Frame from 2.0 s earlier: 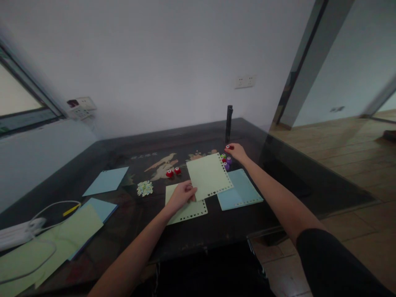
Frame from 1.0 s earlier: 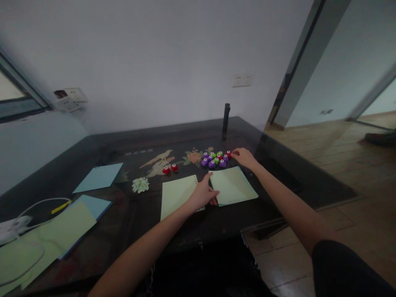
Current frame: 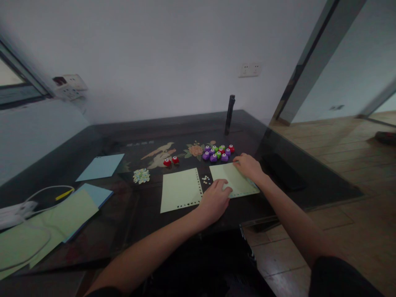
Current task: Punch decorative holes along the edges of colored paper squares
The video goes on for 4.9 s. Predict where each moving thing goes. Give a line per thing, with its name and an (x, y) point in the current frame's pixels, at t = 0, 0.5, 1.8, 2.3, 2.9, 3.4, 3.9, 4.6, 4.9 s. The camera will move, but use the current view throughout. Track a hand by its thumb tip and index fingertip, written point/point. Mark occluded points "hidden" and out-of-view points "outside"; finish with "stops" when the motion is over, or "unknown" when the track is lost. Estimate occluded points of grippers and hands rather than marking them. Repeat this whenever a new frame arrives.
green paper square with punched edges: (181, 189) (181, 189) (181, 189) (181, 189) (178, 186) (181, 168) (177, 161) (204, 144) (208, 144)
left hand: (227, 198)/(232, 193) (230, 199)/(233, 192) (172, 178)/(172, 172) (174, 182)/(173, 172) (174, 179)/(171, 169) (173, 176)/(175, 177) (171, 171)/(173, 172) (171, 163)/(168, 158) (169, 165)/(169, 161)
right hand: (235, 163)/(234, 163) (235, 163)/(234, 163) (195, 175)/(194, 169) (194, 177)/(192, 170) (193, 172)/(200, 172) (199, 158)/(202, 158) (193, 171)/(194, 170) (210, 158)/(210, 158) (211, 162)/(211, 159)

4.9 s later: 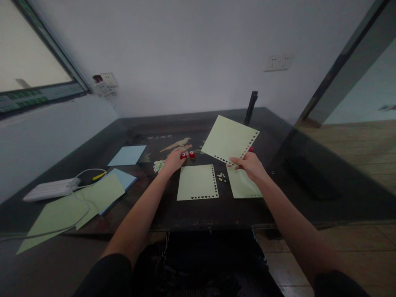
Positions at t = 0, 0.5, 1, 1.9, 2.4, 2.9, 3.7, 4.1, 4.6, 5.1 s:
green paper square with punched edges: (229, 140) (240, 134) (234, 137) (230, 138) (228, 142) stops
small red craft punch: (184, 155) (211, 158) stops
left hand: (185, 159)/(186, 155) (219, 158)/(217, 156) (215, 161)/(214, 158) (216, 159)/(216, 158) (215, 159)/(215, 158) stops
right hand: (229, 159)/(229, 157) (234, 152)/(234, 152) (230, 154)/(230, 152) (228, 156)/(228, 154) (227, 157)/(227, 155) (227, 159)/(228, 156) stops

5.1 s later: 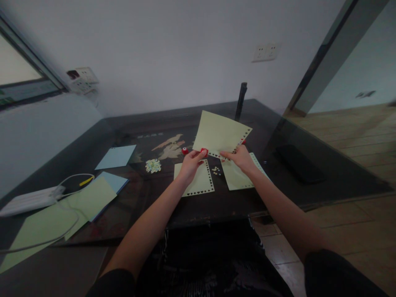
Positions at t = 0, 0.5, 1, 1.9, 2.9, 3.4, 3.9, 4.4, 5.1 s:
green paper square with punched edges: (220, 134) (220, 135) (221, 135) (221, 134) (223, 135) (223, 135) (222, 134) (222, 135) (228, 131)
small red craft punch: (204, 152) (204, 152) (204, 152) (205, 151) (205, 152) (206, 154) (206, 153) (208, 154) (213, 162)
left hand: (206, 151)/(206, 153) (206, 151)/(206, 153) (207, 151)/(207, 153) (206, 152)/(207, 153) (207, 152)/(209, 154) (208, 152)/(209, 155) (208, 153)/(209, 154) (210, 153)/(211, 153) (219, 164)/(219, 160)
right hand: (220, 153)/(220, 150) (220, 154)/(220, 150) (220, 154)/(220, 150) (221, 153)/(221, 147) (221, 154)/(221, 147) (221, 154)/(222, 149) (222, 153)/(222, 148) (222, 152)/(223, 148) (226, 147)/(227, 144)

